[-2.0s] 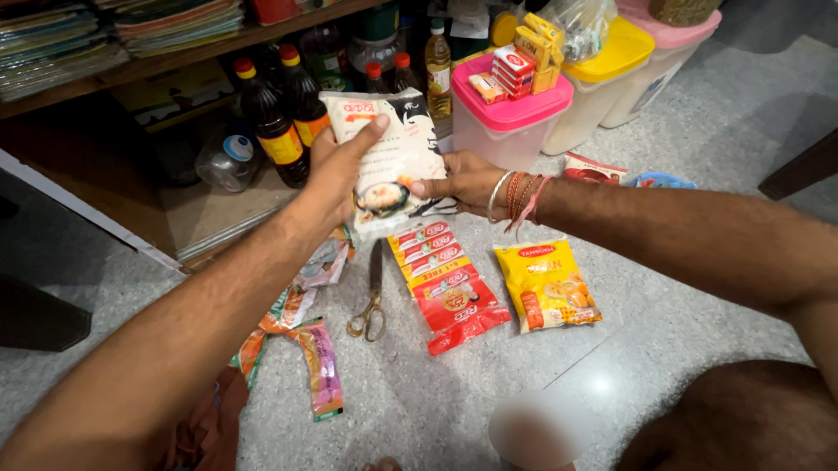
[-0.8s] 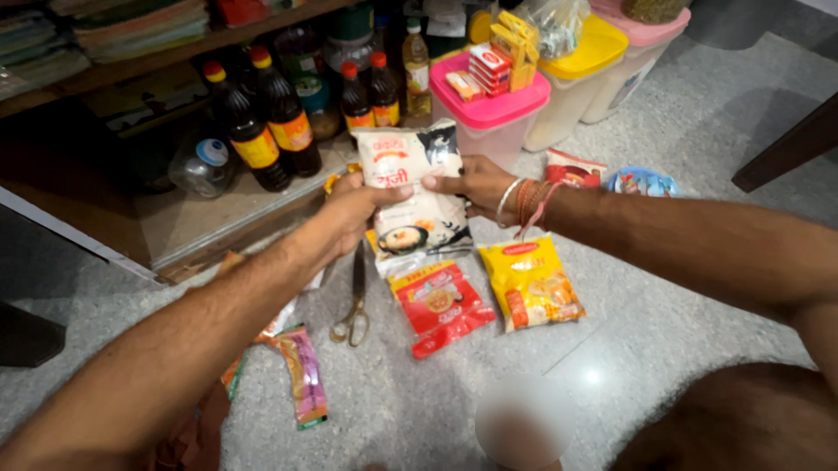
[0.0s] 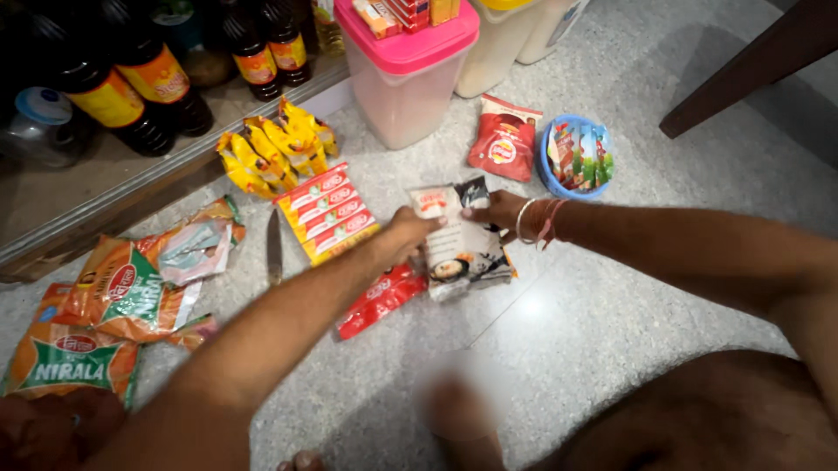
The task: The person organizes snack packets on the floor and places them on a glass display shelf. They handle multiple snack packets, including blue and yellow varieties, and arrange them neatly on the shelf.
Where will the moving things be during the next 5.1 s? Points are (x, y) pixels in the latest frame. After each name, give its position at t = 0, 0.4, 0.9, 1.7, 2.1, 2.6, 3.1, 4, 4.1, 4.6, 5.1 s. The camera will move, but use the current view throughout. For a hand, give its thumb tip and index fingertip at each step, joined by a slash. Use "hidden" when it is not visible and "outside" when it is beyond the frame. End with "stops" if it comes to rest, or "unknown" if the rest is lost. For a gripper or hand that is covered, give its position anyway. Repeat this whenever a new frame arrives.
white suji packet: (460, 237) (463, 242) (467, 237) (478, 246) (429, 177) (221, 34) hidden hidden hidden hidden hidden
yellow besan packet: (504, 268) (504, 268) (504, 268) (428, 231) (375, 166) (93, 11) hidden hidden hidden hidden hidden
left hand: (445, 220)/(443, 223) (443, 233)/(433, 221) (448, 233)/(411, 232) (470, 244)/(452, 231) (416, 168)/(415, 167) (190, 30)/(243, 11) unknown
right hand: (463, 212)/(477, 215) (475, 217)/(482, 211) (475, 218)/(486, 225) (468, 229)/(484, 234) (431, 166)/(435, 167) (270, 17)/(269, 8) unknown

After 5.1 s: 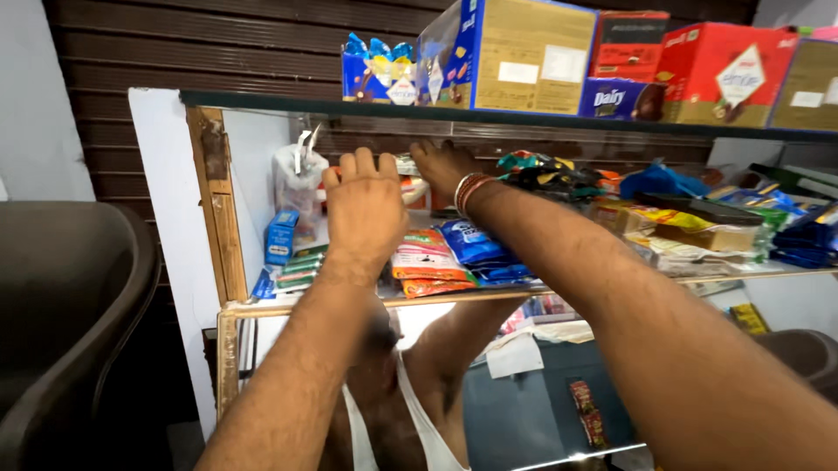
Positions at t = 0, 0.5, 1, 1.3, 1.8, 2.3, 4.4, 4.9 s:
white suji packet: (407, 170) (407, 203) (403, 204) (402, 208) (412, 211) (412, 211) hidden hidden
yellow besan packet: (412, 194) (423, 226) (416, 230) (424, 221) (437, 206) (439, 213) hidden hidden
left hand: (390, 192)/(385, 174) (382, 188)/(376, 169) stops
right hand: (429, 197)/(420, 157) (421, 220)/(420, 197) (399, 220)/(391, 201) (401, 237)/(412, 194) (439, 226)/(426, 204) (476, 221)/(466, 208) unknown

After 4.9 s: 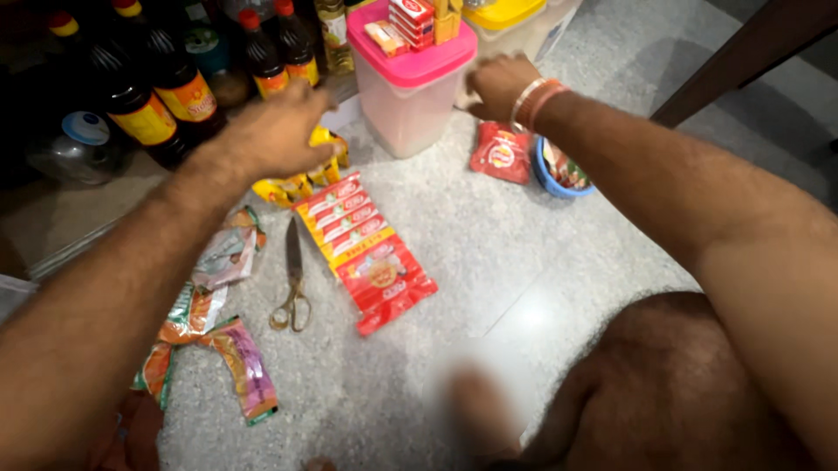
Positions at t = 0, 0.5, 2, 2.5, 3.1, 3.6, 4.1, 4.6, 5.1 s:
red and cream food packet: (503, 152) (503, 152) (461, 174) (461, 162) (464, 158) (448, 192) (457, 212) (455, 197) (309, 115)
left hand: (335, 149)/(330, 107) (357, 187)/(356, 160) (324, 203)/(324, 182) (336, 209)/(333, 190) (341, 207)/(337, 192) (323, 209)/(319, 193) (311, 217)/(306, 198) (308, 219)/(303, 200) (317, 171)/(276, 115)
right hand: (473, 114)/(476, 96) (482, 179)/(471, 157) (456, 177)/(451, 161) (492, 220)/(479, 208) (449, 201)/(451, 197) (427, 208)/(409, 185) (436, 216)/(421, 190) (443, 189)/(435, 179) (325, 76)/(342, 80)

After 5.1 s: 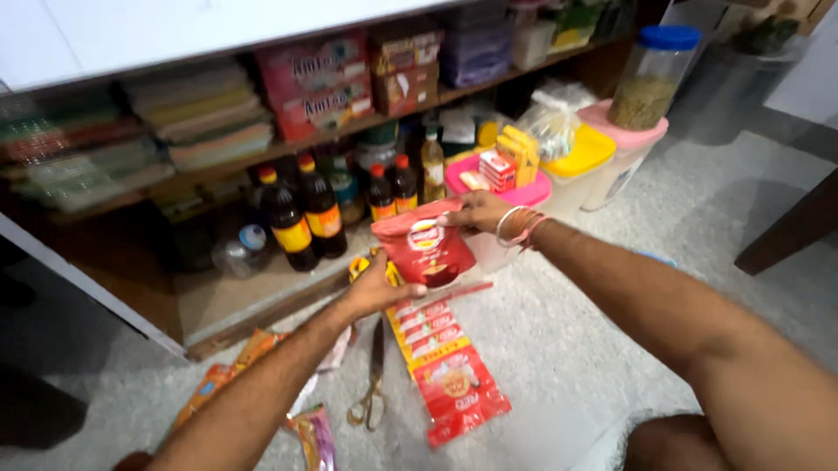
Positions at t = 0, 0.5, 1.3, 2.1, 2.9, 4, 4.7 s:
red and cream food packet: (429, 249) (407, 238) (419, 250) (395, 214) (612, 129) (603, 113) (605, 147)
left hand: (424, 290)/(398, 246) (380, 224)/(388, 227) (404, 228)/(414, 229) (371, 199)/(375, 191) (463, 201)/(474, 210) (509, 252)/(514, 232) (448, 282)/(452, 260)
right hand: (439, 221)/(449, 223) (426, 206)/(415, 228) (425, 220)/(419, 235) (445, 213)/(444, 226) (635, 146)/(634, 140) (626, 122)/(645, 125) (607, 157)/(620, 147)

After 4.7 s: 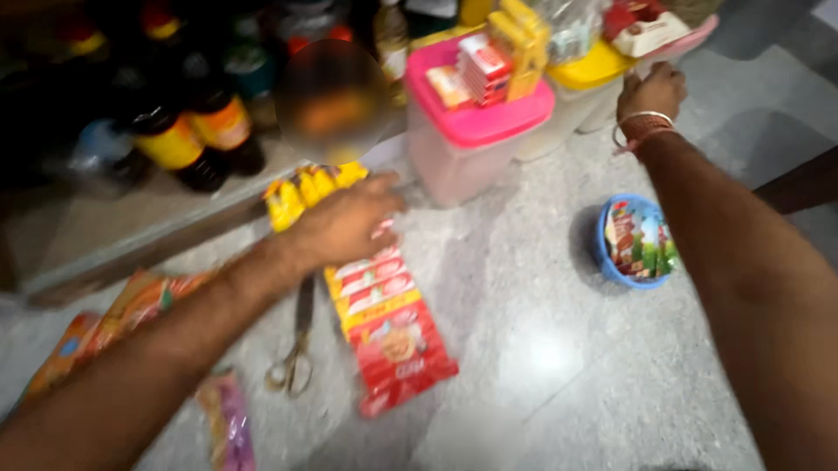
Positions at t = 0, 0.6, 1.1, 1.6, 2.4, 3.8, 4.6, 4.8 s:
red toothpaste multipack: (384, 318) (384, 318) (384, 318) (384, 318) (372, 301) (368, 264) (339, 210) (322, 211)
left hand: (394, 240)/(403, 209) (268, 264)/(260, 236) (292, 314)/(295, 278) (290, 316)/(287, 282) (309, 334)/(306, 305) (335, 254)/(335, 253) (298, 271)/(281, 250) (280, 265)/(252, 252)
right hand: (628, 72)/(649, 59) (412, 272)/(394, 235) (428, 380)/(400, 351) (453, 405)/(415, 396) (383, 336)/(377, 336) (356, 259)/(358, 228) (325, 193)/(328, 177) (324, 185)/(316, 173)

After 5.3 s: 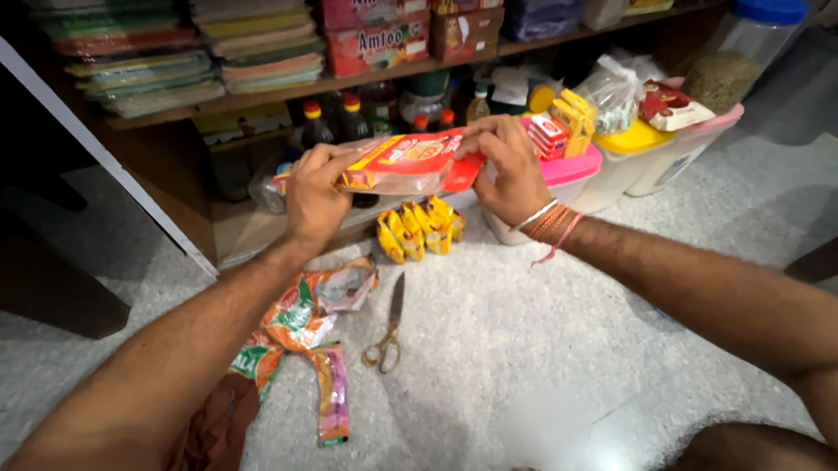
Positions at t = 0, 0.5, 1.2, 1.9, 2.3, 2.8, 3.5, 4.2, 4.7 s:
red toothpaste multipack: (406, 164) (410, 93) outside outside outside hidden outside outside outside
left hand: (349, 179)/(360, 155) (343, 120)/(354, 84) outside outside unknown
right hand: (481, 168)/(465, 153) (462, 99)/(472, 64) unknown

